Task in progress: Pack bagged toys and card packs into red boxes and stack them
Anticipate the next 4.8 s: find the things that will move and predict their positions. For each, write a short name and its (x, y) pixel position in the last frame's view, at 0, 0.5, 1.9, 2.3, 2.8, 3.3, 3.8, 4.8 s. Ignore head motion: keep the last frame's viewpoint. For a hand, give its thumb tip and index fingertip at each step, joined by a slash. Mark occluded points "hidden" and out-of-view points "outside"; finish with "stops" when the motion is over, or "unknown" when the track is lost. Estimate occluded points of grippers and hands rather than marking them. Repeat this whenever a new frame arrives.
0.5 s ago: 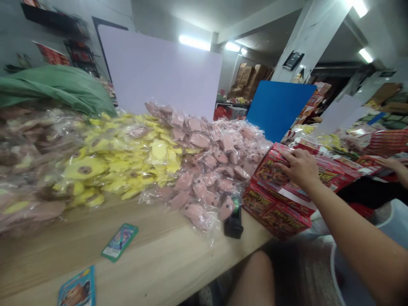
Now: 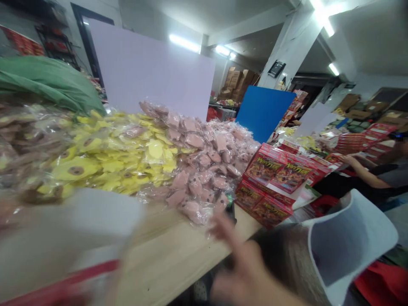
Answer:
red printed toy box: hidden outside (190, 232) (184, 245) (187, 242) (183, 246) (180, 249) (180, 249)

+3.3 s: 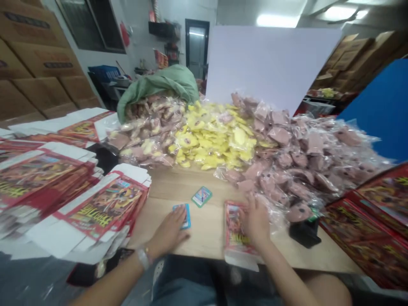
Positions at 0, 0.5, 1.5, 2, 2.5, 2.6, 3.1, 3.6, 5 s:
red printed toy box: (248, 224) (242, 225) (242, 225) (241, 215) (233, 199) (234, 211) (218, 216) (213, 191) (256, 267)
bagged yellow toy: hidden hidden hidden hidden hidden hidden (240, 145) (260, 153) hidden
small bunch of picture cards: hidden hidden (211, 195) (252, 153) (240, 132) (236, 134) (238, 133) (289, 148) hidden
left hand: (189, 227)/(192, 209) (183, 216)/(189, 211) (194, 195)/(199, 196) (246, 229)/(259, 229) (239, 216)/(236, 178) (243, 227)/(239, 183) (225, 230)/(218, 190) (222, 200)/(216, 170) (260, 265)/(251, 227)

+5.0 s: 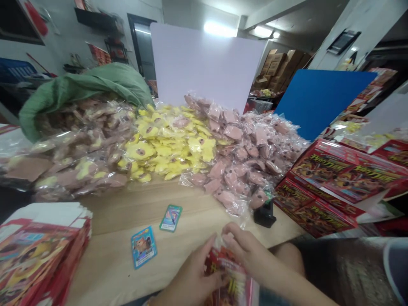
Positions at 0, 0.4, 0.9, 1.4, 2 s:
red printed toy box: (228, 276) (239, 293) outside outside (241, 221)
left hand: (228, 279)/(218, 236) (221, 278)/(210, 241) (232, 294)/(228, 283) outside/(212, 247) (229, 232)/(240, 225)
right hand: (224, 234)/(225, 246) (259, 253)/(257, 222) (256, 275)/(234, 273) (237, 277)/(222, 272) (276, 207)/(276, 209)

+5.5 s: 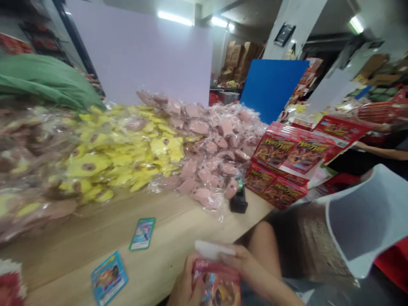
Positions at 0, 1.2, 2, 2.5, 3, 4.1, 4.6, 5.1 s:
red printed toy box: (217, 281) outside (205, 235) (205, 220) hidden (170, 216) stops
small bunch of picture cards: hidden hidden hidden hidden hidden (130, 236) (75, 222) (63, 215)
right hand: (223, 259)/(209, 249) (217, 283)/(203, 277) (237, 193)/(237, 195) (221, 223)/(221, 236) unknown

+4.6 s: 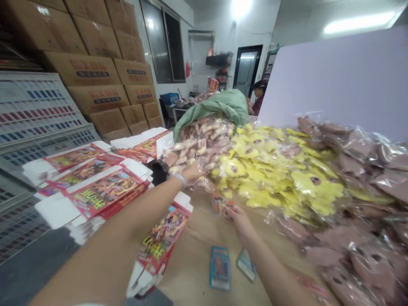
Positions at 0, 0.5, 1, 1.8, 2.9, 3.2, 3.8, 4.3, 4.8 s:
red printed toy box: (312, 289) (312, 289) (312, 289) outside outside outside hidden hidden outside
small bunch of picture cards: (223, 206) (211, 190) (316, 248) outside hidden hidden hidden hidden hidden
bagged brown and yellow toy: hidden hidden (238, 201) (234, 221) stops
bagged brown toy: hidden hidden (307, 240) outside hidden hidden hidden hidden hidden
right hand: (223, 202)/(223, 204) (214, 187)/(211, 188) (321, 264)/(309, 253) unknown

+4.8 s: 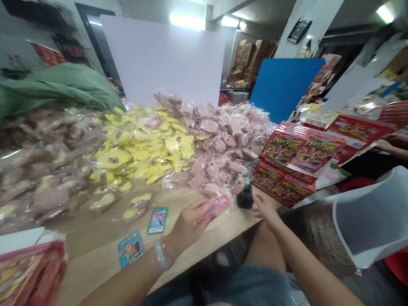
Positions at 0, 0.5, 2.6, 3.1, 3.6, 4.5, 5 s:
red printed toy box: (214, 208) (211, 211) (320, 151) (311, 159) stops
red printed toy box: (19, 272) hidden (295, 189) (268, 217) (243, 268) (223, 284) (223, 284)
left hand: (206, 218)/(212, 204) (206, 217)/(210, 215) (308, 199)/(303, 176) (271, 210)/(248, 189) unknown
right hand: (254, 197)/(253, 197) (252, 207)/(253, 211) (316, 144)/(331, 139) unknown

